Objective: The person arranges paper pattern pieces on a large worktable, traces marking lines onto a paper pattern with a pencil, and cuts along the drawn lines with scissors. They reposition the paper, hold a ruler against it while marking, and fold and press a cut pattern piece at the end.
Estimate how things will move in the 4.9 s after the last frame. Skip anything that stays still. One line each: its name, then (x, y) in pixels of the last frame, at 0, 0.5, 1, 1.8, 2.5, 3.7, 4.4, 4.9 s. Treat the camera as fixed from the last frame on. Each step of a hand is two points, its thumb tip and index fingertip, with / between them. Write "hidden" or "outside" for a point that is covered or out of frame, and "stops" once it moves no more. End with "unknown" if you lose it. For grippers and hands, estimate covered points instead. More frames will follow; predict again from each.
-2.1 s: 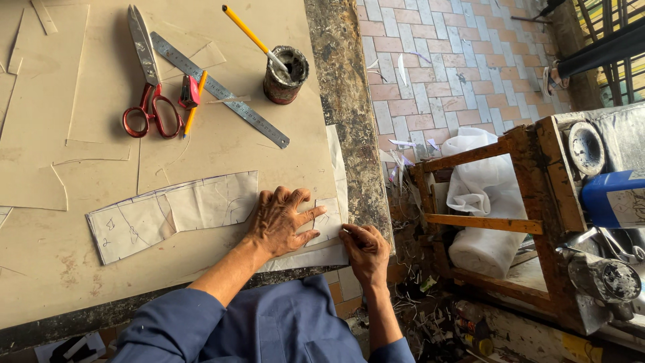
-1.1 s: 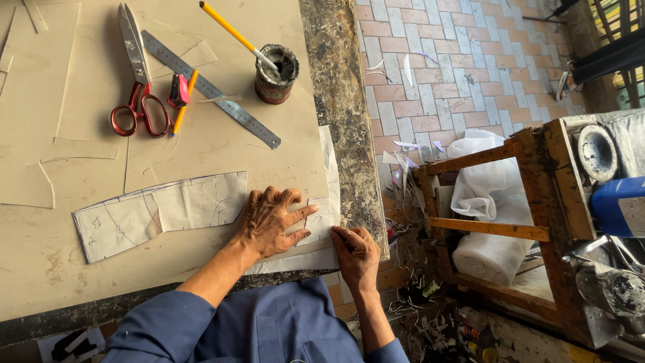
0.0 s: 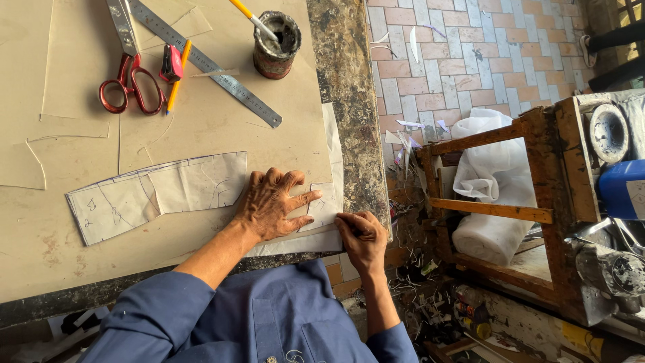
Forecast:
short yellow pencil: (178, 77) (178, 77) (178, 77) (178, 77) hidden (330, 255) (354, 245) (343, 218)
left hand: (310, 224)/(317, 197) (310, 223)/(318, 197) (309, 223)/(317, 195) (306, 219)/(303, 196) (307, 218)/(302, 178) (299, 225)/(317, 208) stops
right hand: (340, 221)/(340, 214) (338, 222)/(339, 215) (337, 221)/(339, 214) (200, 97)/(186, 88) (209, 134)/(195, 116) (327, 230)/(336, 226) (339, 227)/(344, 222) (334, 204)/(335, 196)

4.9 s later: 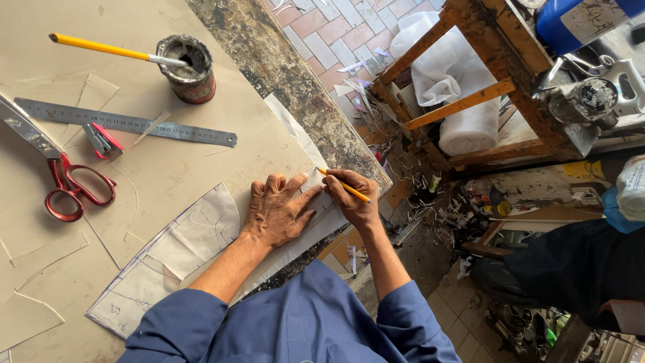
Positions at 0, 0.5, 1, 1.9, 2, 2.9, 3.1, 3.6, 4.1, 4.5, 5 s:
short yellow pencil: (345, 186) (357, 200) (345, 189) (345, 212) (338, 210) (337, 209) (335, 207) (338, 209) (338, 210) (337, 211) (335, 202)
long white marked paper pattern piece: (170, 257) (170, 257) (170, 257) (170, 257) (170, 257) (173, 247) (198, 205) (248, 168) (247, 170) (242, 170) (218, 209)
left hand: (310, 215)/(318, 188) (311, 214)/(318, 190) (311, 214)/(319, 190) (312, 214)/(319, 188) (313, 212)/(320, 188) (210, 249)/(210, 223) (235, 208)/(233, 183) (279, 172)/(283, 149) (275, 181)/(282, 158) (260, 179)/(256, 153) (206, 259)/(201, 233)
right hand: (330, 178)/(327, 171) (342, 191)/(339, 184) (330, 185)/(329, 174) (328, 205)/(330, 198) (318, 207)/(325, 197) (313, 210)/(324, 198) (313, 208)/(323, 197) (316, 209)/(325, 198) (315, 210)/(326, 198) (316, 209)/(325, 199) (310, 203)/(320, 197)

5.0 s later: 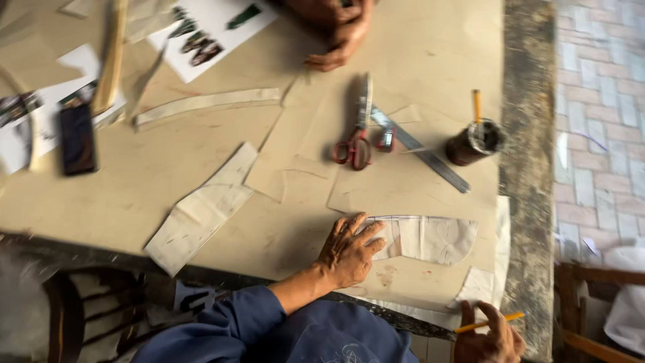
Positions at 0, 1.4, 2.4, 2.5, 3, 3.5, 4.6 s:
short yellow pencil: (488, 323) (486, 326) (522, 297) (525, 297) outside (506, 355) (496, 340)
long white marked paper pattern piece: (408, 238) (409, 275) (408, 275) (408, 275) (409, 277) (394, 274) (312, 246)
left hand: (366, 258)/(380, 240) (458, 308)/(480, 296) (456, 307)/(480, 292) (456, 306)/(479, 291) (464, 297)/(477, 295) (462, 291)/(457, 294) (482, 280)/(484, 280)
right hand: (462, 301)/(477, 305) (474, 314)/(483, 308) (497, 283)/(496, 278) (500, 283)/(498, 280) (527, 332)/(508, 308) (487, 334)/(483, 324) (483, 315)/(485, 309)

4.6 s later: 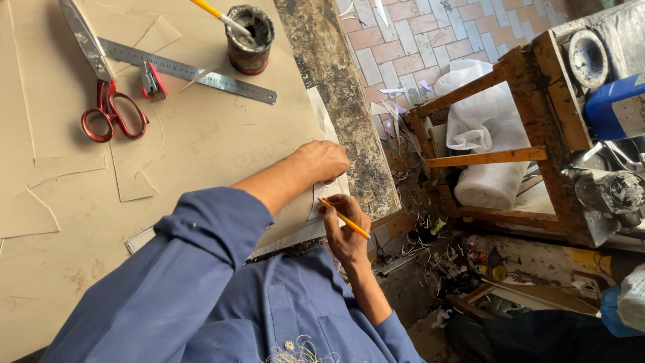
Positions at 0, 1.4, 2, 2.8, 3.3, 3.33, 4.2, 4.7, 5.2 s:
short yellow pencil: (345, 219) (329, 233) (330, 234) (352, 235) (340, 200) stops
long white marked paper pattern piece: (141, 241) (199, 222) (198, 223) (198, 219) (212, 219) stops
steel ruler: (188, 72) (188, 72) (188, 72) (188, 72) (188, 72) (188, 72) (251, 137) (272, 166) (272, 167)
left hand: (327, 172)/(329, 170) (337, 166)/(339, 159) (337, 165)/(340, 158) (334, 161)/(336, 160) (278, 132)/(288, 130) (269, 126)/(279, 121) (292, 146)/(294, 132) (307, 167)/(308, 156) (306, 166)/(308, 157)
right hand: (329, 206)/(329, 199) (314, 224)/(318, 223) (316, 222)/(320, 222) (337, 216)/(337, 213) (327, 201)/(325, 189) stops

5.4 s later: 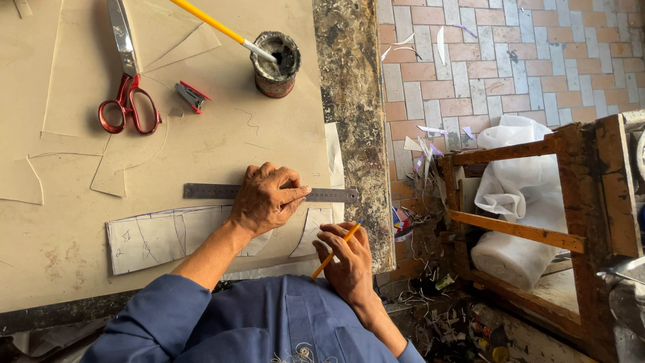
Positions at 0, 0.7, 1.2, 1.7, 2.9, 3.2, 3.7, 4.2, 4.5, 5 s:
short yellow pencil: (336, 251) (355, 215) (342, 213) (351, 211) (369, 232) (362, 248) (340, 222) (314, 234) (323, 218) (326, 209)
steel ruler: (271, 193) (271, 194) (272, 193) (271, 193) (280, 181) stops
left hand: (303, 200)/(307, 195) (302, 202)/(307, 194) (303, 201)/(308, 193) (302, 198)/(305, 197) (318, 257)/(323, 246) (315, 253)/(319, 238) (333, 266)/(329, 240) (336, 279)/(333, 257) (332, 268)/(329, 242) (327, 261)/(332, 237)
right hand: (317, 245)/(322, 234) (336, 214)/(335, 206) (322, 211)/(321, 202) (336, 211)/(335, 204) (355, 213)/(352, 208) (349, 234)/(348, 227) (323, 233)/(320, 229) (300, 254)/(299, 245) (308, 235)/(310, 228) (308, 219)/(311, 215)

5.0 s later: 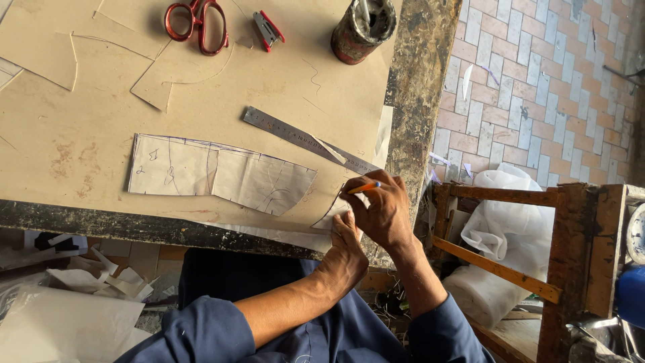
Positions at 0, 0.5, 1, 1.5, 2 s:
short yellow pencil: (364, 188) (390, 163) (304, 150) (191, 153) (241, 210)
left hand: (342, 242)/(354, 219) (335, 242)/(345, 212) (167, 155)/(180, 141) (82, 154)/(102, 151) (100, 141)/(118, 142)
right hand: (342, 193)/(346, 189) (400, 174)/(393, 162) (312, 174)/(310, 157) (181, 182)/(198, 161) (220, 220)/(240, 205)

